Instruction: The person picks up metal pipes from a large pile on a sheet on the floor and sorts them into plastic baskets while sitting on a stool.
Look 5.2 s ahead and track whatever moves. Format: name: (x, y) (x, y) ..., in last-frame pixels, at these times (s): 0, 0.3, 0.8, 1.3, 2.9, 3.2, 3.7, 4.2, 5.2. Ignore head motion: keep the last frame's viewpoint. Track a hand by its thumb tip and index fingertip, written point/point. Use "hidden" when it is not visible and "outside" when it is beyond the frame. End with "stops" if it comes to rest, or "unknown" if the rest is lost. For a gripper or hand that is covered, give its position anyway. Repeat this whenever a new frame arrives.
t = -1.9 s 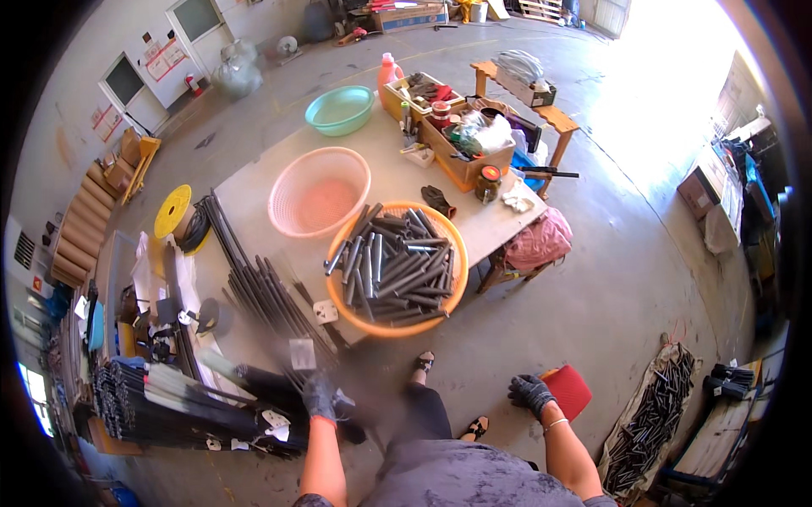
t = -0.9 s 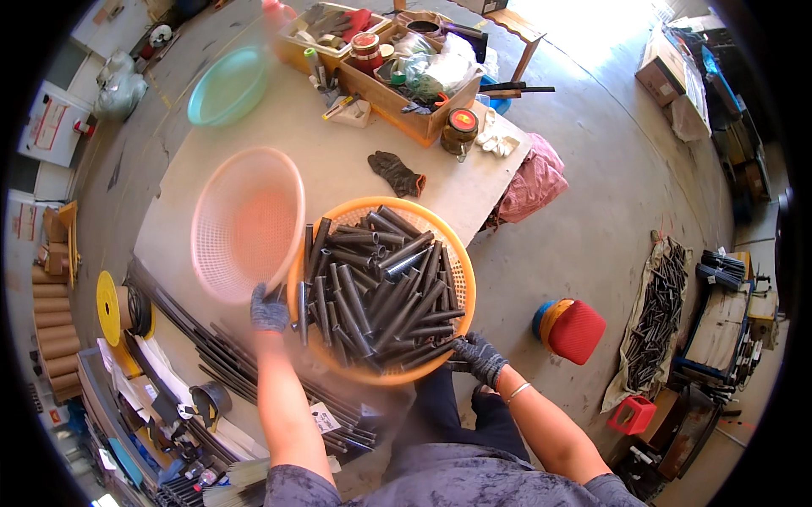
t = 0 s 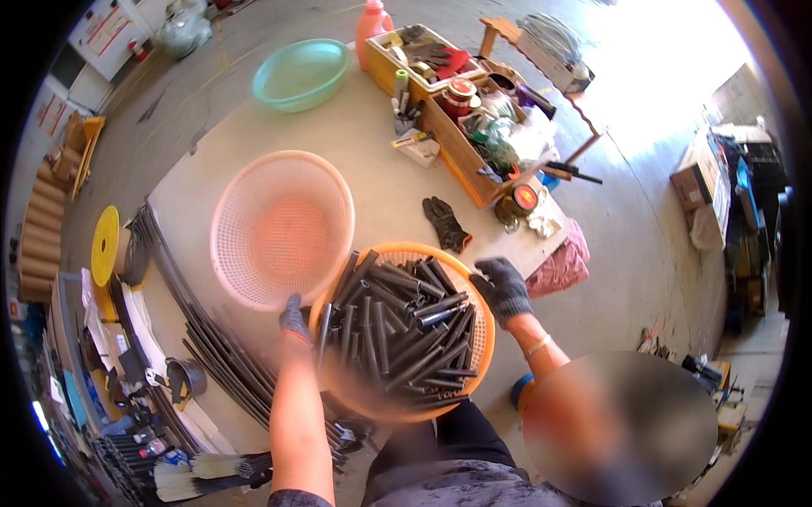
orange basket of metal pipes: (401, 332) (405, 345) (406, 356) (401, 361) (418, 365) (482, 424) (563, 488) (581, 489) (563, 450)
empty pink plastic basket: (283, 231) (281, 238) (285, 245) (276, 252) (311, 264) (419, 307) (589, 398) (616, 425) (580, 396)
left hand: (294, 295)/(298, 296) (297, 302)/(293, 305) (294, 317)/(292, 320) (289, 321)/(285, 321) (300, 323)/(320, 320) (403, 386)/(417, 376) (570, 446)/(567, 442) (603, 452)/(600, 454) (571, 412)/(568, 412)
right hand: (474, 278)/(478, 265) (439, 171)/(438, 165) (436, 162)/(433, 162) (422, 159)/(422, 160) (527, 390)/(515, 392) (567, 458)/(556, 456) outside outside (563, 478)/(561, 478)

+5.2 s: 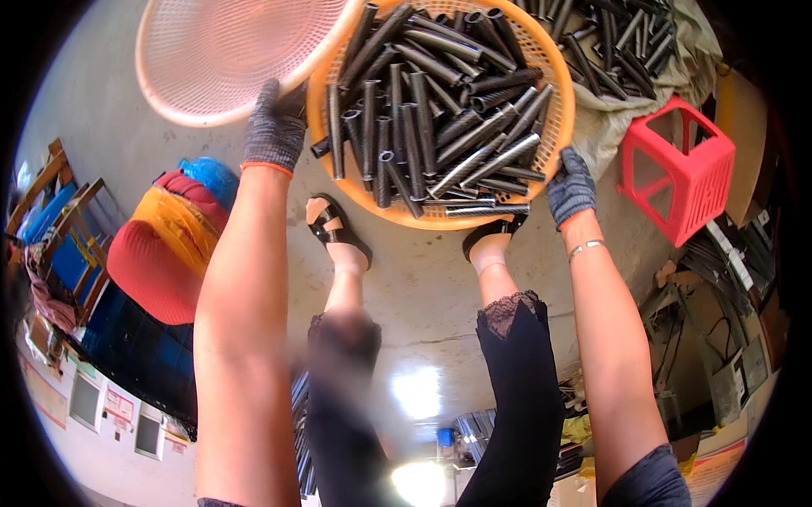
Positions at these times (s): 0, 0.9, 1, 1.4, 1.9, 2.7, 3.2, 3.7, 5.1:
empty pink plastic basket: (244, 38) (215, 44) stops
red-cushioned stool with blue base: (169, 241) (170, 261) (173, 263) (151, 294) stops
small red plastic stool: (676, 169) (676, 169) (676, 169) (676, 169) (676, 169) (667, 219) (643, 298) (589, 333) (597, 275)
left hand: (268, 82)/(284, 76) (185, 298)/(168, 272) (186, 302)/(171, 278) (183, 267)/(174, 258) (299, 331)/(294, 317) (500, 327)/(497, 298) (446, 327)/(438, 297) (606, 282)/(594, 247) (630, 290)/(635, 260)
right hand: (569, 149)/(563, 150) (577, 240)/(577, 244) (594, 247)/(596, 248) (567, 260)/(569, 267) (658, 271)/(663, 267) (659, 221)/(656, 219) (637, 315)/(637, 314) (623, 308)/(619, 307) (665, 160)/(666, 167)

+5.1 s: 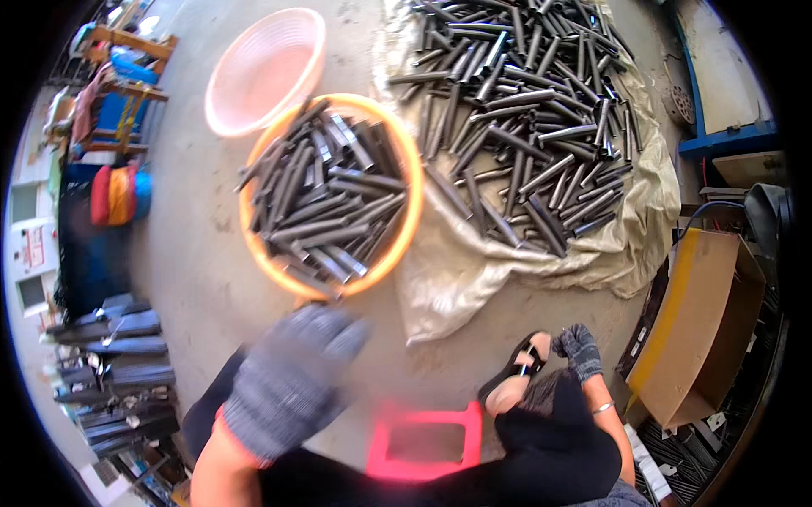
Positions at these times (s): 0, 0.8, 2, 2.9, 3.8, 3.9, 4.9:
left hand: (357, 386)/(359, 335) (375, 401)/(377, 362) (350, 454)/(371, 434) (391, 421)/(394, 399) (373, 414)/(368, 384) (360, 403)/(355, 368) (327, 246)/(335, 249)
right hand: (564, 339)/(563, 347) outside (382, 444)/(358, 421) (410, 415)/(413, 386) (438, 429)/(446, 419) (442, 435)/(450, 426) (410, 476)/(415, 470)

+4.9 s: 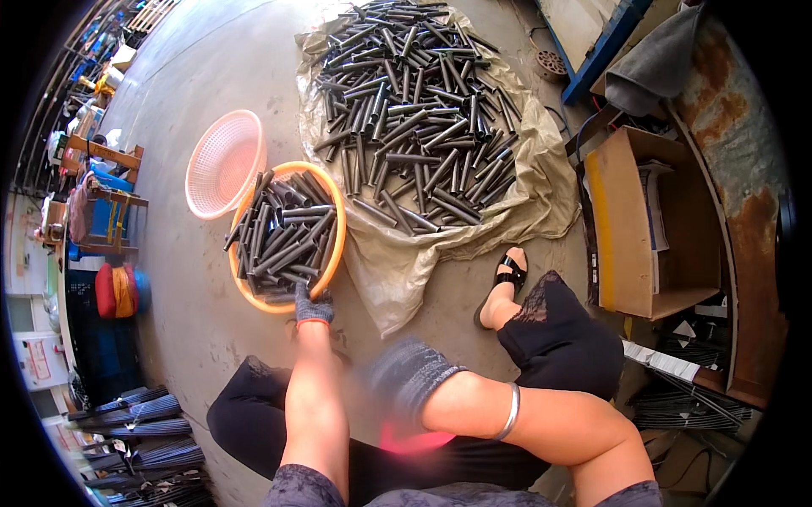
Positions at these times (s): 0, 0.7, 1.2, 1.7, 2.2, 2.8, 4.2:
orange basket of metal pipes: (287, 237) (318, 238) (309, 237) stops
empty pink plastic basket: (226, 164) (226, 164) (226, 164) (224, 171) (215, 226) (215, 332) (216, 357)
small scraper blade: hidden hidden hidden hidden (360, 366) hidden (276, 292)
left hand: (301, 280)/(308, 282) (350, 291)/(354, 292) (243, 254)/(240, 255) (237, 219)/(234, 208) (229, 293)/(228, 282) (267, 331)/(262, 320) (301, 313)/(281, 286)
right hand: (376, 390)/(382, 389) (363, 381)/(363, 375) (376, 379)/(362, 369) (377, 352)/(374, 347) (375, 367)/(370, 359) (383, 395)/(377, 387) (294, 307)/(286, 291)

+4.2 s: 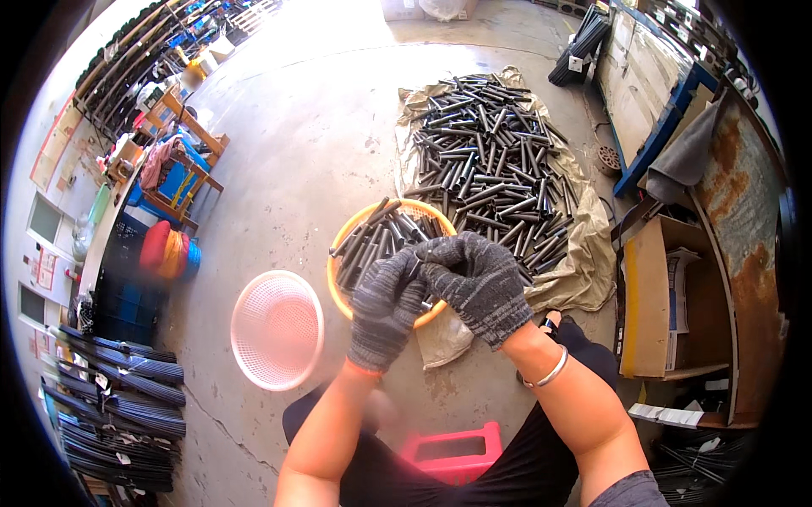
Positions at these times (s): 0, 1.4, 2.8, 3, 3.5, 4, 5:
small scraper blade: (421, 257) (431, 261) (447, 279) (459, 257) (634, 327) (722, 367) hidden
short dark metal pipe: (411, 273) (423, 286) (428, 311) (410, 320) (372, 338) (371, 343) (359, 348)
left hand: (423, 285)/(416, 260) (433, 294)/(426, 273) (456, 338)/(451, 304) (442, 325)/(445, 297) (378, 276)/(379, 261) (393, 287)/(394, 263) (388, 285)/(389, 264)
right hand: (430, 272)/(430, 258) (451, 267)/(443, 258) (458, 268)/(460, 261) (471, 250)/(475, 246) (572, 202)/(575, 206) (725, 369)/(727, 368) (724, 416)/(739, 401)

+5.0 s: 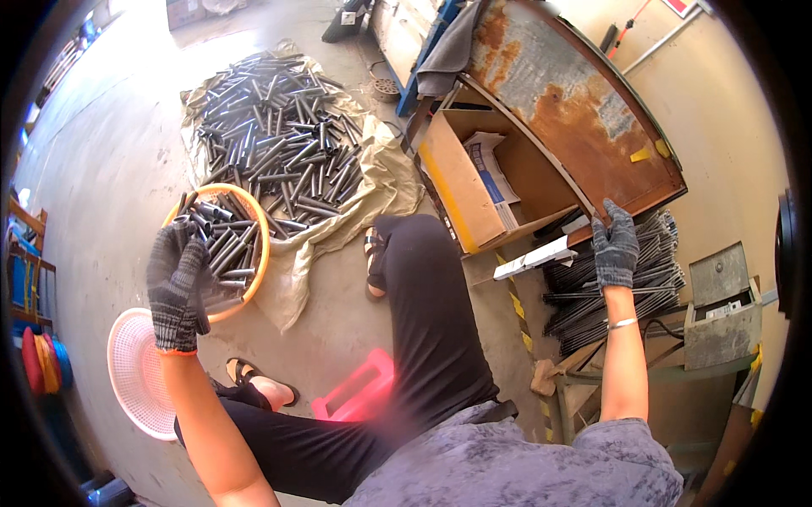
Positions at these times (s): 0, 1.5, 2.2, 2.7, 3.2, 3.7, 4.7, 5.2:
short dark metal pipe: (198, 313) (233, 296) (232, 300) (228, 299) (231, 308) (239, 284) (323, 317) (323, 317)
left hand: (195, 239)/(191, 221) (248, 250)/(235, 208) (239, 242)/(240, 228) (248, 255)/(251, 234) (247, 256)/(251, 246) (246, 254)/(253, 249) (294, 268)/(274, 230) (189, 225)/(203, 230)
right hand: (596, 224)/(603, 206) (245, 224)/(244, 221) (261, 237)/(259, 240) (261, 261)/(237, 238) (262, 254)/(248, 236) (267, 178)/(250, 161) (258, 146)/(253, 162) (245, 287)/(231, 277)

